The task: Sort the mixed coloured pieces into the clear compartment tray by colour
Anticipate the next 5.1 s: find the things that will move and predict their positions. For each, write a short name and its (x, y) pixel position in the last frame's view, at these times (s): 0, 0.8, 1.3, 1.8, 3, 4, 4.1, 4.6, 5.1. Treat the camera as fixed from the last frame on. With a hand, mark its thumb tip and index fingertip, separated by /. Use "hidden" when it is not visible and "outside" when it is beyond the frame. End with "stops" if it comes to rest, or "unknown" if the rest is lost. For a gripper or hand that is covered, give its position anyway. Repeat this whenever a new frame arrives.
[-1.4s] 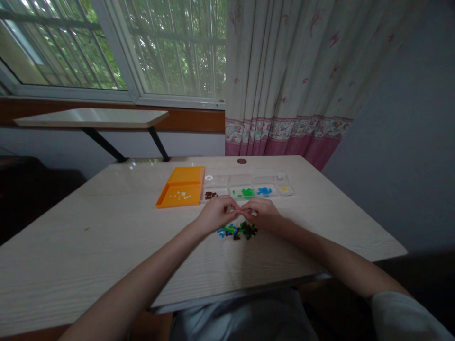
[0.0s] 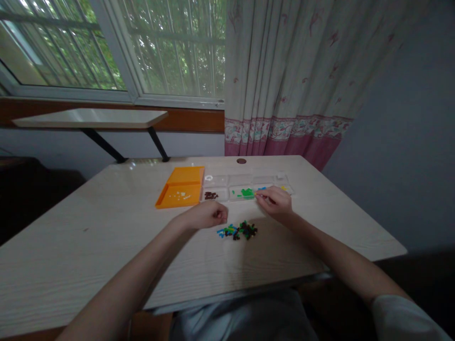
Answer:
small yellow piece: (256, 193) (280, 182) hidden hidden hidden hidden hidden hidden hidden
small green piece: (225, 223) (228, 215) (229, 212) (235, 207) (243, 208) (257, 196) (257, 195) (253, 191) hidden
left hand: (224, 223)/(223, 225) (224, 215)/(224, 220) (226, 212)/(226, 216) (232, 205)/(230, 210) (233, 211)/(233, 214) (230, 220)/(227, 222) (229, 221)/(228, 222) (225, 221)/(232, 219) (227, 216)/(232, 218)
right hand: (258, 197)/(256, 196) (282, 182)/(279, 182) (291, 187)/(290, 187) (268, 192)/(265, 192) (246, 211)/(245, 208) (258, 197)/(259, 194) (258, 197)/(259, 194) (256, 193)/(254, 189) (251, 199)/(250, 198)

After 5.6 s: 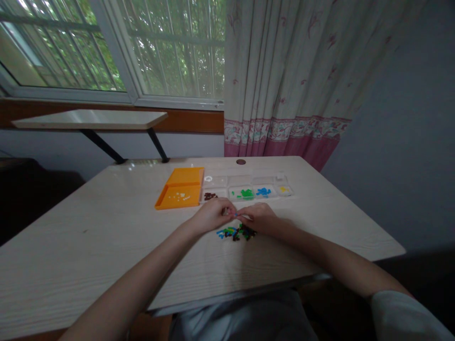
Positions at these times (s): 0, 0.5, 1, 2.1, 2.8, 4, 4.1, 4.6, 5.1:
small blue piece: (236, 215) (239, 214) (256, 194) hidden hidden hidden hidden hidden hidden
small blue piece: hidden hidden (219, 230) (222, 221) (232, 218) (258, 192) stops
left hand: (234, 216)/(235, 216) (231, 220)/(230, 217) (216, 233)/(215, 230) (218, 221)/(218, 224) (227, 220)/(231, 221) (222, 236)/(222, 232) (224, 233)/(222, 230) (220, 232)/(220, 228) (222, 228)/(220, 229)
right hand: (240, 219)/(238, 215) (243, 214)/(241, 214) (258, 197)/(256, 195) (273, 188)/(271, 187) (244, 218)/(241, 217) (261, 193)/(259, 191) stops

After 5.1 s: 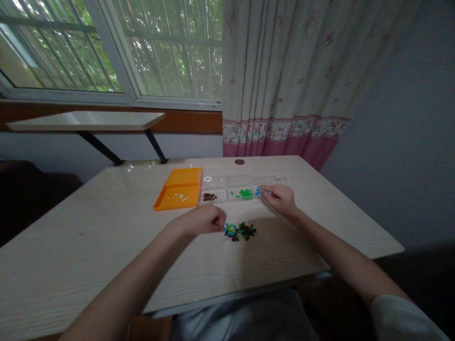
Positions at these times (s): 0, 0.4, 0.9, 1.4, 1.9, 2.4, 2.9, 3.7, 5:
small blue piece: (225, 226) (225, 225) (234, 214) (237, 212) (248, 201) (256, 191) (260, 185) hidden hidden
small blue piece: hidden hidden hidden hidden hidden hidden hidden (235, 213) (259, 190)
left hand: (221, 229)/(219, 229) (219, 227)/(220, 230) (230, 215)/(230, 216) (235, 214)/(234, 214) (227, 215)/(228, 219) (225, 219)/(227, 223) (224, 219)/(226, 223) (233, 213)/(233, 214) (221, 226)/(227, 224)
right hand: (261, 192)/(258, 190) (264, 188)/(262, 187) (256, 196)/(254, 196) (239, 215)/(238, 215) (250, 202)/(245, 201) (259, 193)/(254, 192) (263, 189)/(258, 187) (250, 205)/(245, 203) (261, 192)/(258, 190)

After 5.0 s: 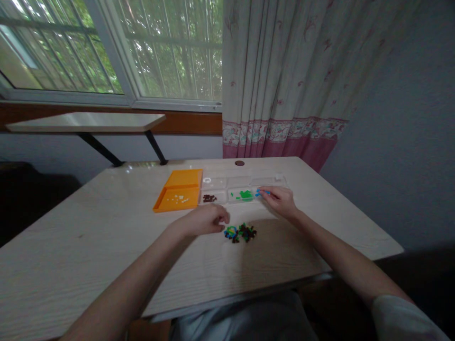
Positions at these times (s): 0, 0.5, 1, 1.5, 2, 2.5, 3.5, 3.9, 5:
small white piece: hidden hidden (233, 219) (239, 214) (241, 210) (241, 211) (232, 200) (231, 198) hidden
left hand: (221, 228)/(227, 226) (221, 227)/(225, 232) (230, 221)/(230, 224) (241, 215)/(237, 219) (241, 216)/(239, 215) (241, 214)/(240, 214) (228, 204)/(230, 202) (229, 203)/(230, 202) (206, 196)/(205, 197)
right hand: (261, 193)/(258, 191) (262, 193)/(259, 191) (264, 190)/(261, 187) (245, 215)/(238, 211) (245, 212)/(243, 210) (245, 213)/(244, 211) (253, 226)/(253, 225) (253, 226)/(253, 225) (255, 220)/(254, 220)

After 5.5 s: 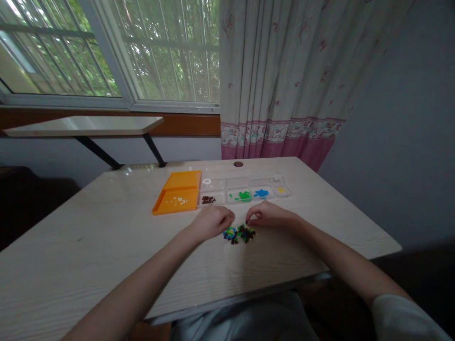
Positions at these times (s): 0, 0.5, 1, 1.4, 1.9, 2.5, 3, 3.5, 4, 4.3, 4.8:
small dark brown piece: (247, 224) (241, 216) (240, 215) (230, 203) (218, 191) (208, 194) hidden hidden hidden hidden hidden
small cream piece: hidden hidden hidden hidden hidden hidden (251, 225) (246, 213) (240, 211) (239, 210) (222, 195)
left hand: (230, 219)/(233, 222) (238, 218)/(238, 217) (239, 218)/(239, 217) (228, 206)/(229, 204) (215, 197)/(216, 193) (207, 195)/(206, 194) (211, 198)/(210, 199) (232, 214)/(233, 215) (237, 217)/(238, 215) (237, 217)/(238, 215) (220, 198)/(219, 195)
right hand: (251, 224)/(248, 223) (243, 217)/(241, 215) (242, 218)/(241, 215) (249, 224)/(248, 223) (254, 230)/(253, 227) (254, 229)/(253, 226) (254, 230)/(254, 226) (247, 216)/(247, 218) (243, 214)/(243, 218) (243, 214)/(242, 217) (251, 229)/(249, 228)

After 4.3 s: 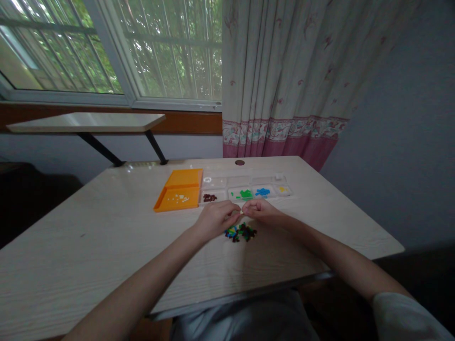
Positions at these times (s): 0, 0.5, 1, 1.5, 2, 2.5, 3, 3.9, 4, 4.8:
small cream piece: (241, 208) (224, 193) (223, 193) (187, 191) hidden hidden hidden hidden hidden hidden
small cream piece: hidden hidden hidden (251, 221) (249, 208) (243, 210) (242, 209) (241, 208) (241, 208) (221, 190)
left hand: (238, 215)/(239, 213) (222, 196)/(221, 193) (222, 196)/(221, 192) (186, 194)/(184, 194) (200, 191)/(202, 188) (240, 216)/(238, 214) (239, 215)/(239, 214) (239, 214)/(241, 212) (238, 214)/(241, 212) (220, 194)/(220, 191)
right hand: (245, 212)/(244, 215) (252, 228)/(251, 227) (254, 227)/(252, 227) (256, 223)/(254, 224) (249, 213)/(250, 215) (243, 211)/(246, 216) (242, 213)/(243, 215) (242, 211)/(243, 214) (243, 211)/(244, 214) (253, 227)/(247, 227)

